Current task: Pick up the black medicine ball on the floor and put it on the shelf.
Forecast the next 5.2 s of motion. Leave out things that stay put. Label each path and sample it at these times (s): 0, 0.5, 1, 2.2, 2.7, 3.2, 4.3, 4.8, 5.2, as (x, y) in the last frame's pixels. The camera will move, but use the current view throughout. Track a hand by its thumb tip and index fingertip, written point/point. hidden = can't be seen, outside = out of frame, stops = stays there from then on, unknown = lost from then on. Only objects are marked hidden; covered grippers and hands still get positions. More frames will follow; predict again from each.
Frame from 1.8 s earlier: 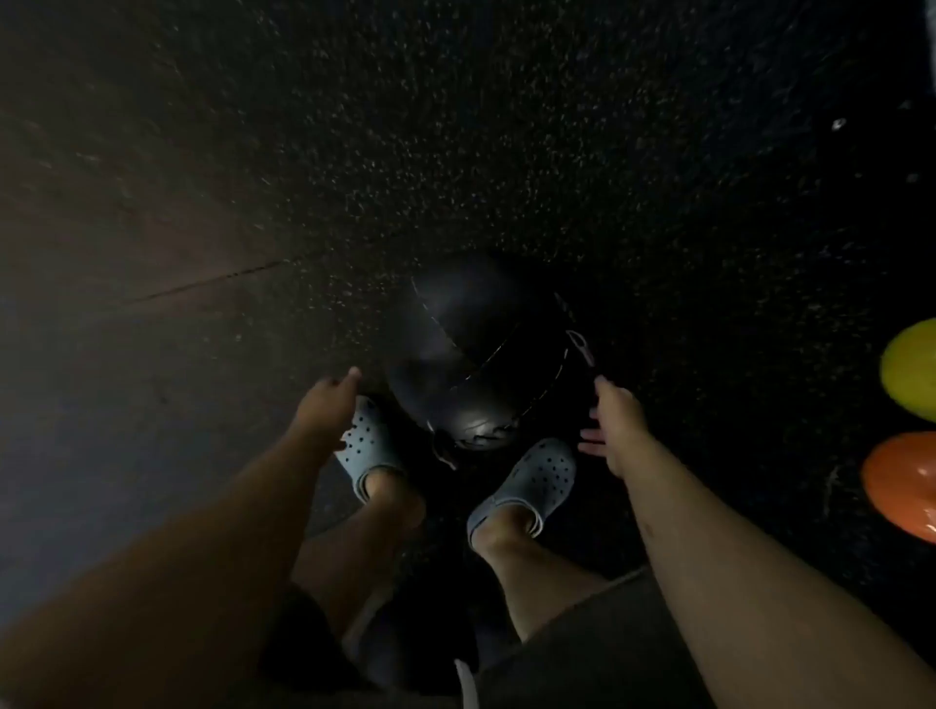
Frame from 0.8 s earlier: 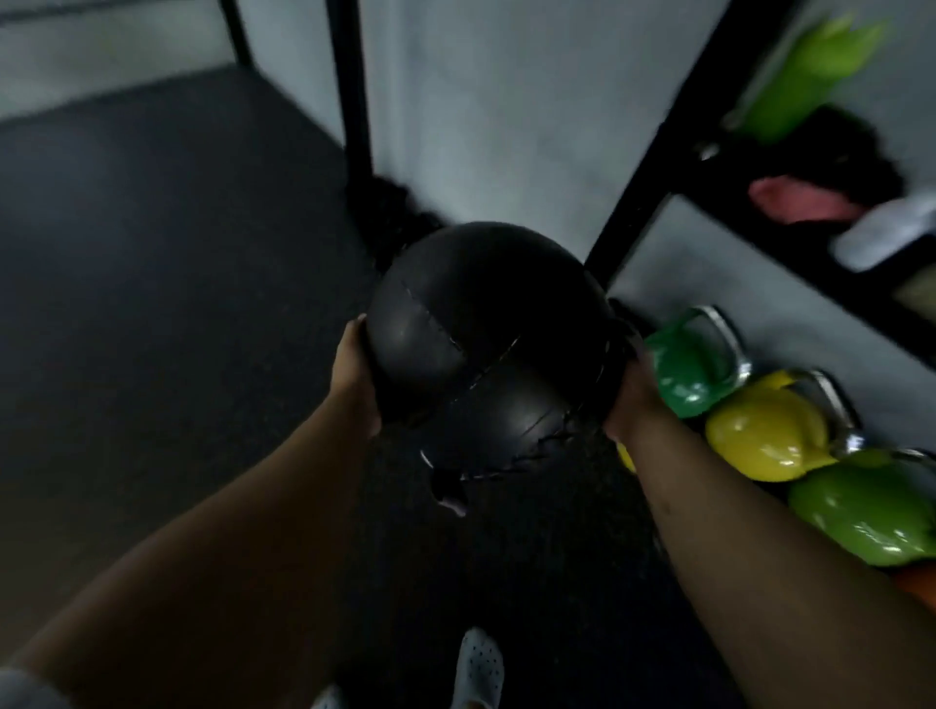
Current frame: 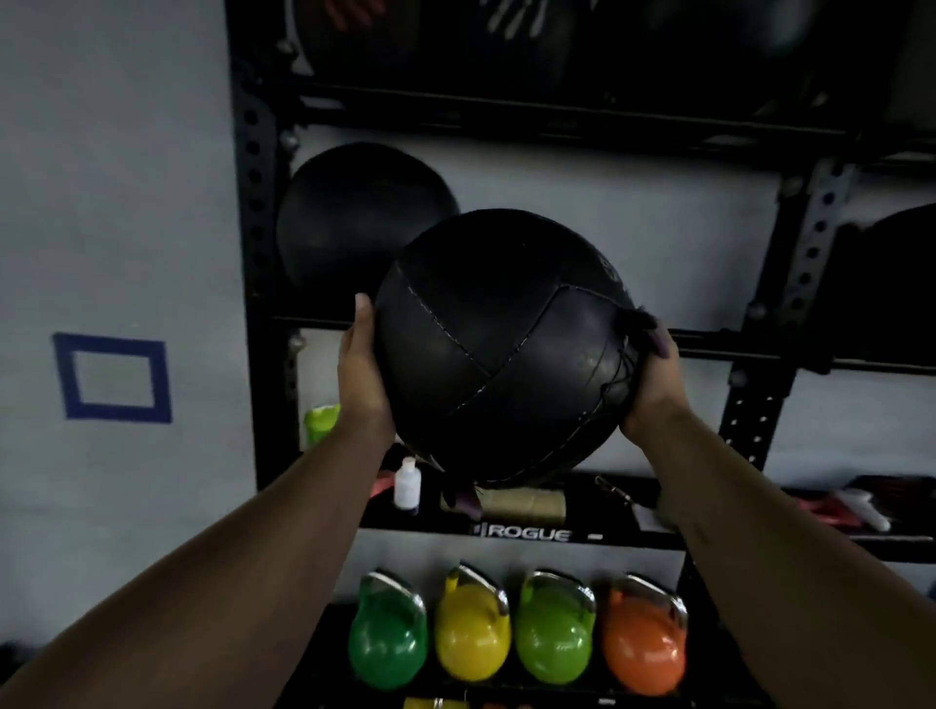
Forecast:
black 2 kg medicine ball with purple tabs: (506, 348) (574, 229) (555, 255) (518, 258) stops
large black stitched medicine ball: (717, 51) (717, 51) (717, 51) (717, 51) (717, 51) (713, 24) outside (815, 54) (746, 216)
left hand: (370, 296)/(402, 304) (484, 177)/(493, 189) (505, 204)/(494, 202) (594, 108)/(605, 109) outside outside outside outside/(684, 5) (666, 167)/(646, 180)
right hand: (639, 312)/(601, 313) (666, 207)/(641, 206) (627, 231)/(613, 233) (731, 121)/(715, 124) outside outside outside outside (920, 162)/(882, 165)

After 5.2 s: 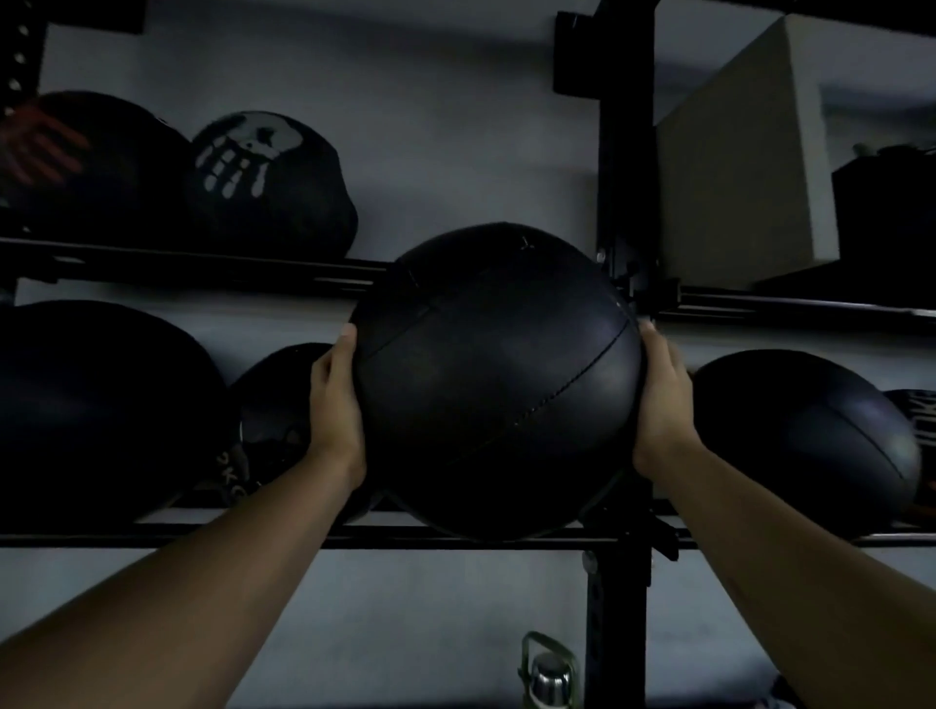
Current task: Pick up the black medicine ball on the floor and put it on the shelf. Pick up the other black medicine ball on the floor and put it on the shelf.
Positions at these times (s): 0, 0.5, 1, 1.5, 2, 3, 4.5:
large black stitched medicine ball: (500, 380) (526, 433) (512, 425) (515, 422) hidden hidden hidden
left hand: (356, 331)/(374, 342) (453, 358)/(447, 355) (469, 356)/(455, 348) (460, 372)/(438, 358) (461, 678)/(464, 671) unknown
right hand: (639, 325)/(617, 326) (631, 372)/(613, 363) (575, 356)/(567, 344) (587, 374)/(585, 353) (587, 685)/(582, 657) unknown

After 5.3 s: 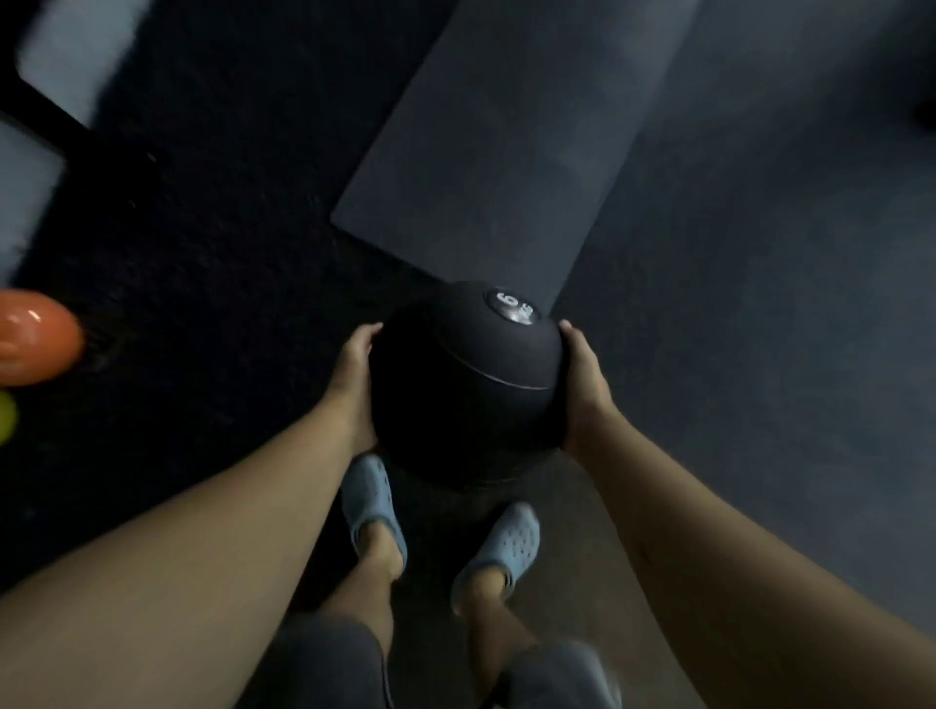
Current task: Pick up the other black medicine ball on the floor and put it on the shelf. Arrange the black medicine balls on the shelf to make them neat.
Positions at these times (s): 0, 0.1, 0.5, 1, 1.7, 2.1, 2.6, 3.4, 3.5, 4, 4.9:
small black 6 kg rubber medicine ball: (468, 384) (435, 289) hidden hidden hidden hidden hidden hidden hidden hidden hidden
left hand: (378, 316)/(417, 331) (302, 204)/(360, 222) unknown
right hand: (553, 309)/(527, 325) (558, 170)/(520, 209) unknown

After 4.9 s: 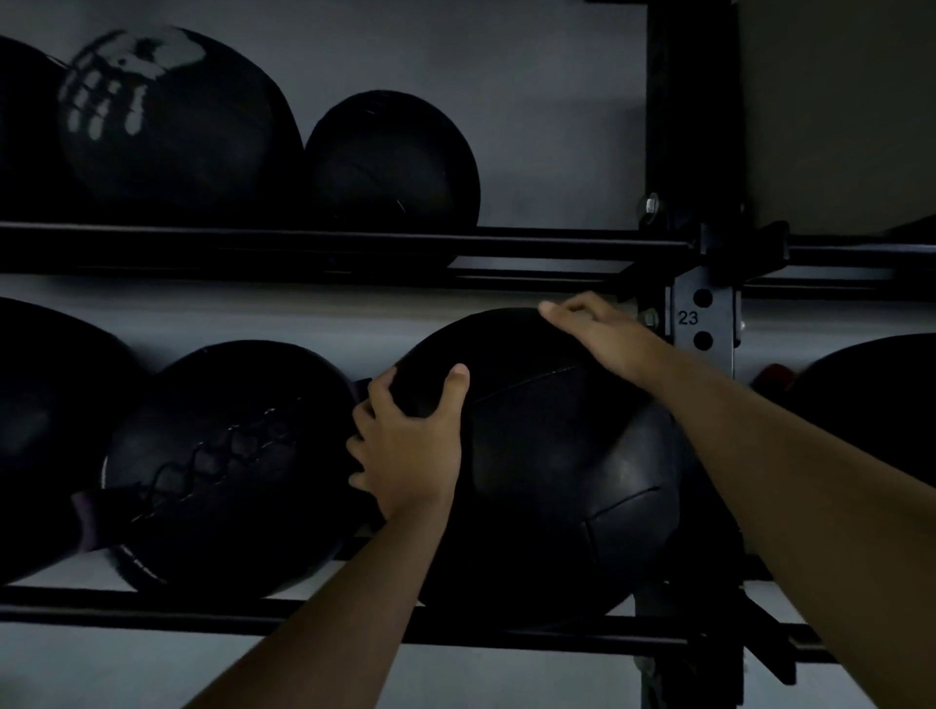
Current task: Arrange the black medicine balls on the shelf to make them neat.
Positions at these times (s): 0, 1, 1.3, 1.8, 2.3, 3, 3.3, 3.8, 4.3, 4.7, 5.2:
black 2 kg medicine ball with purple tabs: (234, 468) (234, 468) (234, 468) (234, 468) (234, 468) (211, 478) (149, 473) (154, 466) (110, 468) (176, 459) (141, 463)
large black stitched medicine ball: (534, 465) (519, 467) (512, 471) (517, 474) (523, 468) (546, 453) stops
left hand: (456, 365)/(398, 371) (415, 356)/(408, 357) (422, 351)/(414, 362) (418, 349)/(417, 365) (474, 411)/(423, 363) (230, 374)/(204, 346) (133, 358)/(128, 352) (168, 349)/(191, 371) (129, 402)/(154, 363) (176, 346)/(196, 357) (149, 423)/(169, 356)
right hand: (540, 300)/(547, 314) (568, 340)/(582, 316) (561, 342)/(582, 316) (566, 420)/(605, 362) (606, 424)/(631, 369) (333, 388)/(356, 340) (189, 407)/(244, 364) (231, 362)/(258, 339) (271, 381)/(277, 365) (285, 346)/(294, 335) (280, 345)/(292, 344)

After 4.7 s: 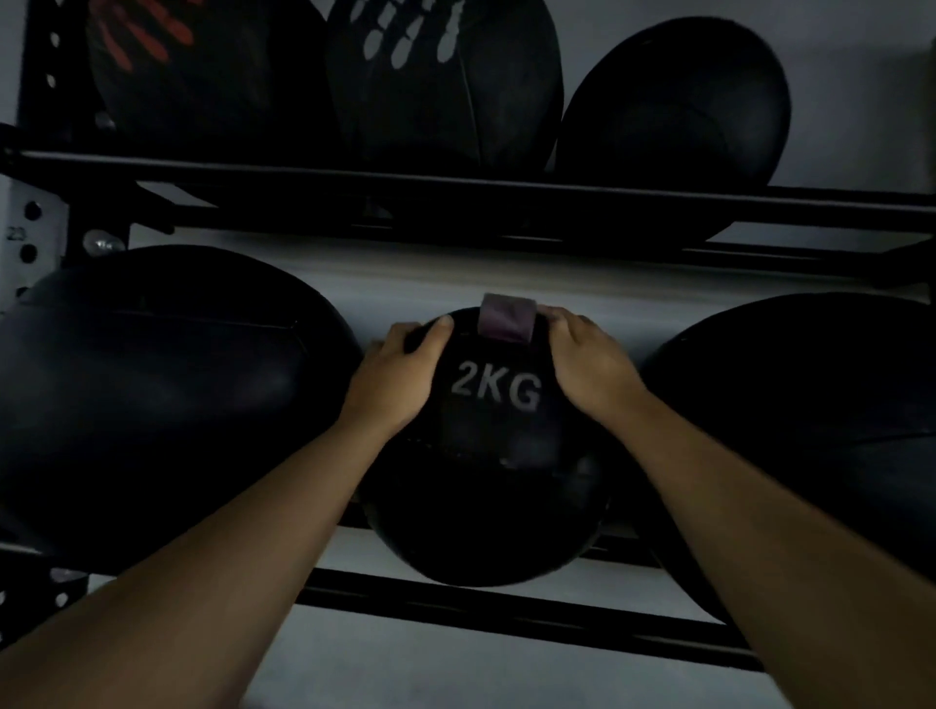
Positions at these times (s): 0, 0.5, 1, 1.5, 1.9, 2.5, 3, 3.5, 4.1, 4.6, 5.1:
black 2 kg medicine ball with purple tabs: (487, 446) (491, 451) (483, 450) (486, 453) (487, 451) (497, 451) (495, 455) (495, 457) (469, 439) stops
left hand: (446, 316)/(427, 327) (478, 405)/(436, 327) (488, 335)/(455, 329) (485, 377)/(444, 328) (431, 340)/(405, 352) (489, 357)/(443, 324) (481, 351)/(454, 318) (474, 349)/(454, 316) (82, 271)/(106, 249) (6, 288)/(62, 252) (17, 281)/(75, 249)
right hand: (557, 322)/(540, 309) (564, 320)/(554, 320) (534, 313)/(527, 308) (541, 367)/(549, 329) (483, 320)/(482, 305) (533, 347)/(538, 319) (549, 349)/(547, 325) (557, 371)/(558, 340) (154, 293)/(207, 266) (117, 278)/(207, 253) (134, 281)/(216, 262)

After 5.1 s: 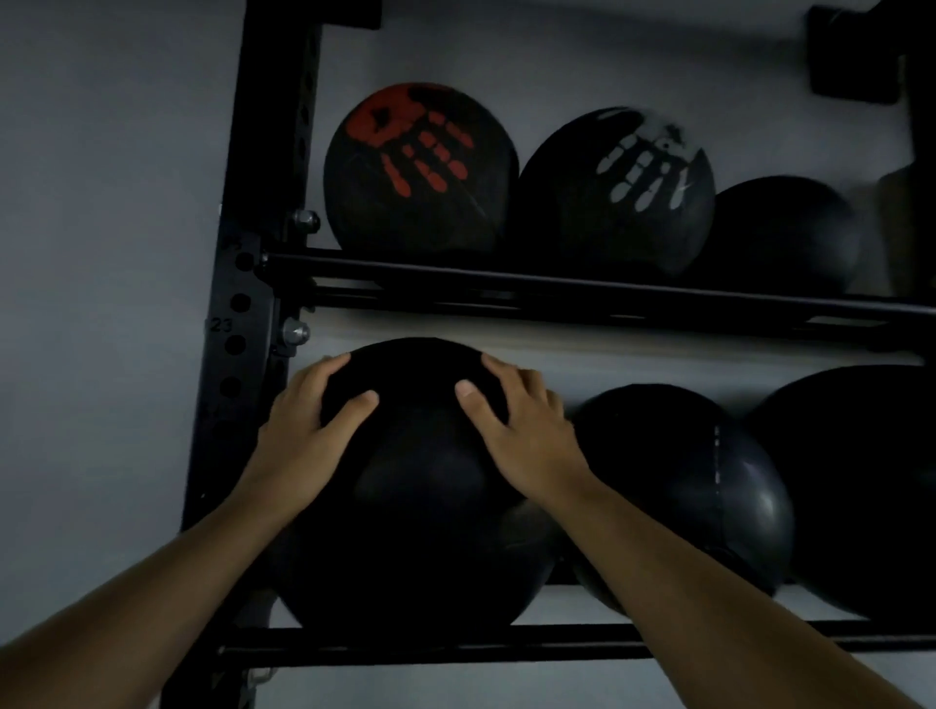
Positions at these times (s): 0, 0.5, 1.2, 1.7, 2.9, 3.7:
small black 6 kg rubber medicine ball: (782, 241) (782, 241) (779, 245) (754, 238) (780, 207) (780, 207)
left hand: (371, 390)/(357, 350) (677, 269)/(653, 256) (832, 192)/(806, 180) (805, 186)/(772, 170) (639, 145)/(618, 117) (473, 99)/(461, 67)
right hand: (466, 385)/(481, 357) (751, 252)/(734, 269) (874, 192)/(852, 201) (845, 180)/(814, 187) (662, 150)/(653, 118) (545, 133)/(537, 90)

